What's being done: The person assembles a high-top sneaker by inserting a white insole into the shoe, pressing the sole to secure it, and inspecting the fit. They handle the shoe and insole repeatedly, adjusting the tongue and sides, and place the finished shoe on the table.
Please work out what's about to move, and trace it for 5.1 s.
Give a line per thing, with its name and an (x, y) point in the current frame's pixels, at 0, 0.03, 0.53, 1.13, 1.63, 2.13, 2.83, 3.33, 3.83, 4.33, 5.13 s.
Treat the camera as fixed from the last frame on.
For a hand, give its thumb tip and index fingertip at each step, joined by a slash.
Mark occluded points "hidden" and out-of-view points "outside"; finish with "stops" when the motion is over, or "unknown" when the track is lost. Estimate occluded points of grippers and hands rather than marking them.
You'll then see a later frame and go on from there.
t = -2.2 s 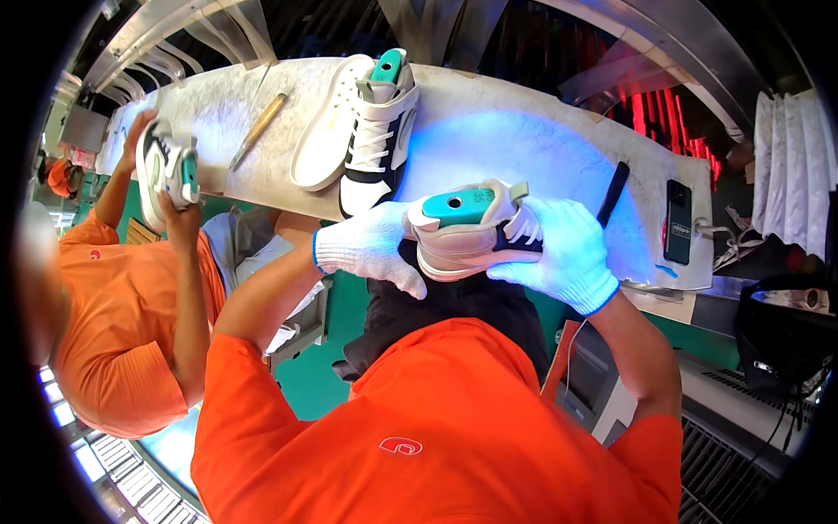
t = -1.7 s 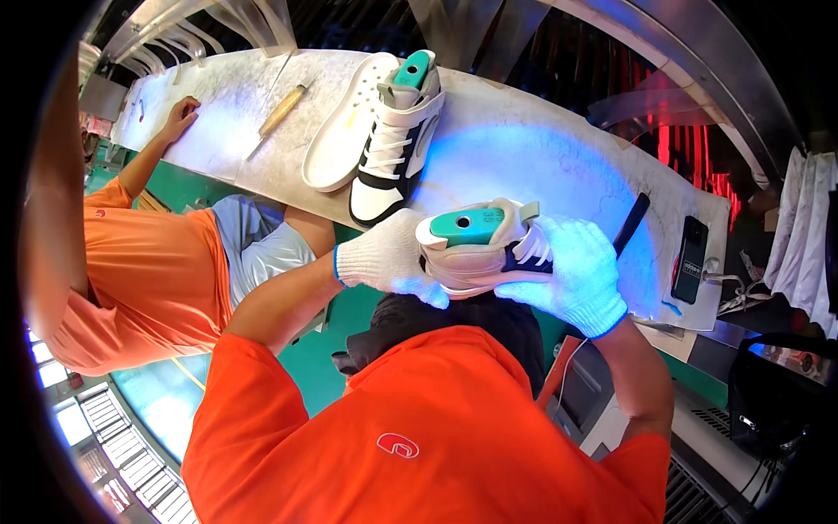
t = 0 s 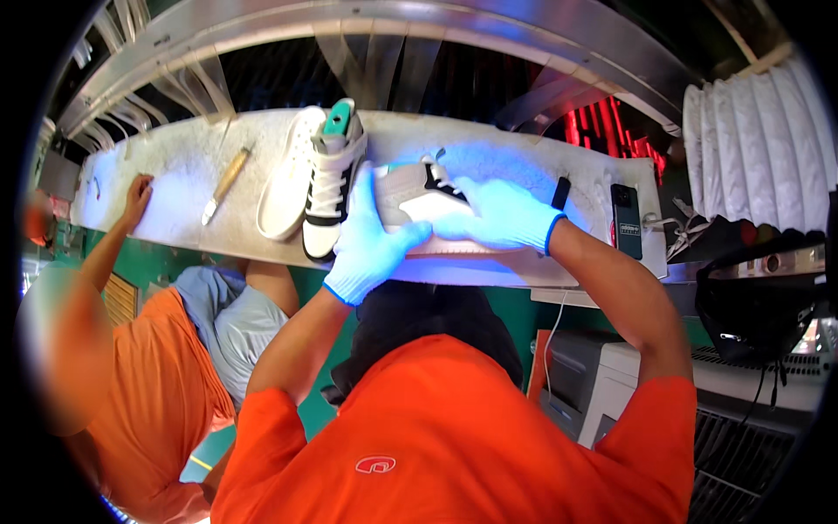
white, black and grey high-top sneaker on a teal last: (429, 207) (429, 206) (438, 212) (436, 204) (435, 232) (450, 236) (445, 235) (444, 236) (442, 236) (441, 230) (455, 235)
black-handled knife tool: (559, 199) (559, 199) (559, 199) (559, 199) (559, 199) (559, 199) (526, 216) (516, 231) (521, 227) (498, 231) (563, 205)
left hand: (424, 230)/(373, 168) (424, 229)/(376, 163) (451, 239)/(442, 166) (473, 261)/(504, 207) (380, 258)/(378, 220) (421, 282)/(415, 198) (428, 276)/(419, 197) (428, 279)/(420, 198) (427, 279)/(422, 197) (432, 272)/(424, 194) (433, 264)/(431, 195)
right hand: (440, 235)/(460, 195) (440, 236)/(460, 196) (451, 207)/(458, 208) (493, 165)/(480, 168) (482, 168)/(475, 166) (480, 175)/(478, 166) (552, 166)/(543, 159) (571, 175)/(537, 183) (569, 191)/(529, 202) (558, 181)/(521, 184) (556, 169)/(561, 180)

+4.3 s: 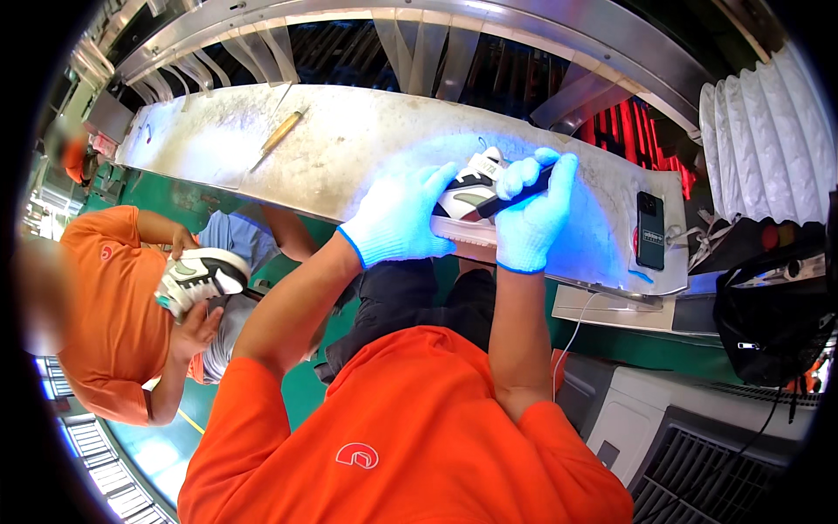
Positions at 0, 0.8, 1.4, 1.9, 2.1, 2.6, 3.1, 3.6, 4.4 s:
white, black and grey high-top sneaker on a teal last: (465, 200) (478, 207) (475, 222) (487, 214) (516, 219) (497, 214) (498, 215) (472, 216) (402, 227)
black-handled knife tool: (515, 196) (590, 207) (574, 201) stops
left hand: (451, 241)/(454, 166) (453, 233)/(460, 166) (452, 243)/(453, 176) (475, 239)/(480, 163) (504, 239)/(518, 171) (482, 239)/(483, 165) (481, 239)/(484, 167) (461, 239)/(463, 165) (415, 238)/(382, 185)
right hand: (577, 162)/(541, 158) (586, 172)/(590, 185) (535, 239)/(554, 193) (564, 204)/(602, 178) (589, 226)/(597, 191) (528, 258)/(540, 186) (523, 261)/(538, 187) (515, 259)/(530, 191) (412, 273)/(434, 185)

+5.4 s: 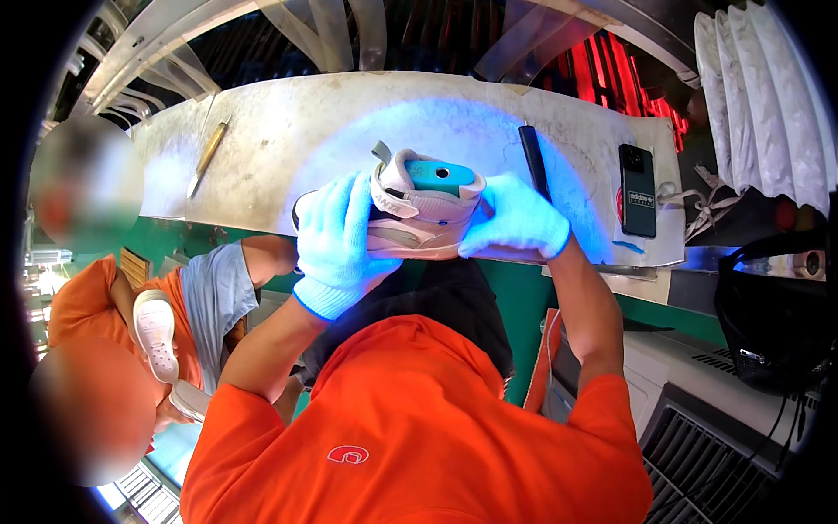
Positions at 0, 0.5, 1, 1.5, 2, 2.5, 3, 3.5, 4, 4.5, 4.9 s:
white, black and grey high-top sneaker on a teal last: (406, 214) (406, 198) (396, 197) (405, 200) (413, 188) (391, 191) (391, 187) (405, 192) (395, 208) (380, 211) (364, 234)
left hand: (394, 237)/(369, 177) (404, 226)/(369, 159) (351, 251)/(345, 159) (387, 242)/(363, 151) (377, 209)/(374, 147) (309, 142)/(337, 139) (315, 214)/(354, 152) (365, 233)/(370, 162) (386, 235)/(398, 166) (376, 236)/(404, 174) (342, 234)/(344, 215)
right hand: (462, 258)/(442, 203) (407, 240)/(442, 179) (415, 231)/(452, 170) (411, 237)/(452, 177) (409, 229)/(449, 165) (418, 214)/(459, 158) (417, 215)/(458, 160) (410, 223)/(448, 170) (395, 246)/(439, 190) (441, 258)/(405, 195) (433, 253)/(413, 203)

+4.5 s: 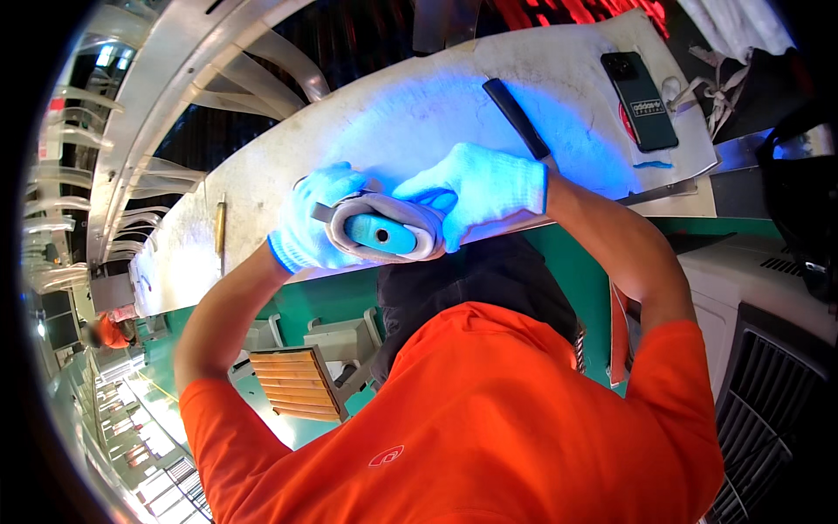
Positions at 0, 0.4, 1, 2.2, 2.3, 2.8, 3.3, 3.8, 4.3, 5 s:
white, black and grey high-top sneaker on a teal last: (377, 227) (374, 253) (383, 258) (367, 246) (371, 249) (392, 227) (559, 315) (559, 313) (624, 259) (523, 326)
left hand: (386, 251)/(380, 184) (355, 260)/(346, 243) (372, 269)/(365, 261) (377, 258)/(373, 249) (372, 256)/(363, 241) (328, 250)/(335, 227) (545, 284)/(561, 265) (549, 286)/(562, 258) (601, 273)/(599, 251) (504, 293)/(547, 257)
right hand: (454, 249)/(397, 201) (444, 247)/(411, 204) (386, 232)/(380, 226) (327, 191)/(325, 163) (435, 223)/(411, 126) (435, 272)/(431, 213) (547, 358)/(582, 320) (562, 351)/(577, 313) (676, 260)/(663, 229) (465, 395)/(496, 351)

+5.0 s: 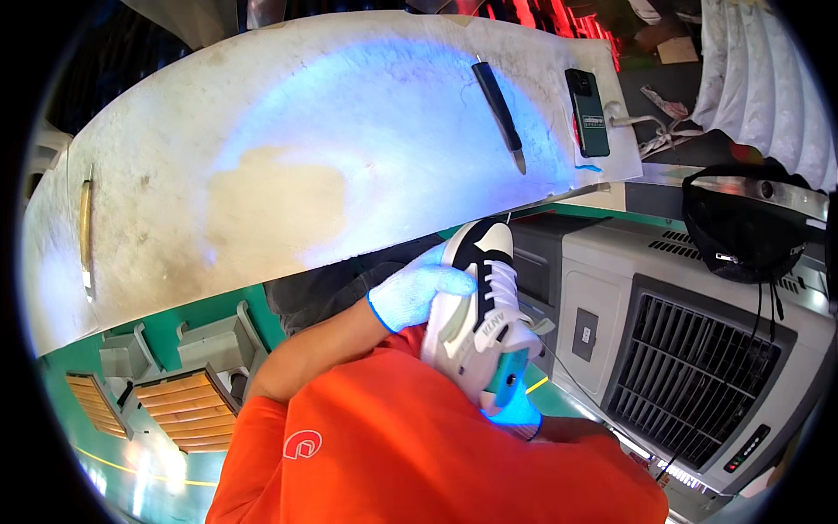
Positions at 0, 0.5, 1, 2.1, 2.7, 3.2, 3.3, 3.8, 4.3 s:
white, black and grey high-top sneaker on a teal last: (482, 312) (457, 324) (405, 256) (311, 131) (305, 117) (311, 113) (318, 115) (320, 146) (317, 138)
black-handled knife tool: (500, 113) (500, 113) (500, 113) (500, 113) (449, 176) (446, 177) (456, 173) (518, 153) (518, 153)
left hand: (467, 282)/(494, 243) (454, 268)/(478, 247) (284, 288)/(286, 183) (293, 129)/(265, 100) (294, 169)/(249, 86) (301, 169)/(258, 85) (304, 173)/(262, 89) (265, 217)/(183, 209) (205, 75)/(258, 76)
right hand: (434, 391)/(449, 340) (438, 380)/(440, 336) (512, 235)/(481, 165) (470, 71)/(504, 49) (421, 171)/(421, 149) (414, 171)/(416, 154) (429, 157)/(434, 145) (383, 111)/(391, 50) (435, 227)/(437, 129)

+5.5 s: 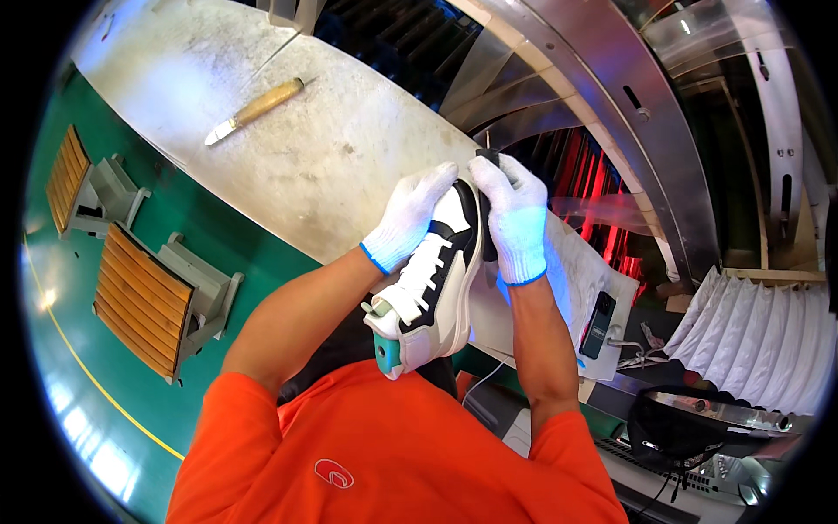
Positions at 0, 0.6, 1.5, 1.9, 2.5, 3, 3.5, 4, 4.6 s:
white, black and grey high-top sneaker on a teal last: (429, 278) (435, 282) (426, 288) (418, 292) (418, 247) (488, 287) (483, 270) (493, 287) (516, 288)
black-handled knife tool: (488, 196) (491, 208) (470, 231) (446, 269) (545, 297) (547, 307) stops
left hand: (449, 168)/(461, 187) (455, 169)/(467, 189) (445, 151)/(460, 166) (445, 158)/(460, 179) (430, 140)/(446, 158) (533, 284)/(553, 222) (540, 278)/(566, 184) (493, 283)/(512, 171) (486, 336)/(506, 293)
right hand: (478, 163)/(471, 158) (486, 175)/(484, 168) (459, 223)/(461, 201) (435, 258)/(441, 240) (509, 307)/(551, 281) (454, 313)/(486, 284) (455, 291)/(470, 265) (457, 345)/(499, 290) (560, 299)/(536, 256)

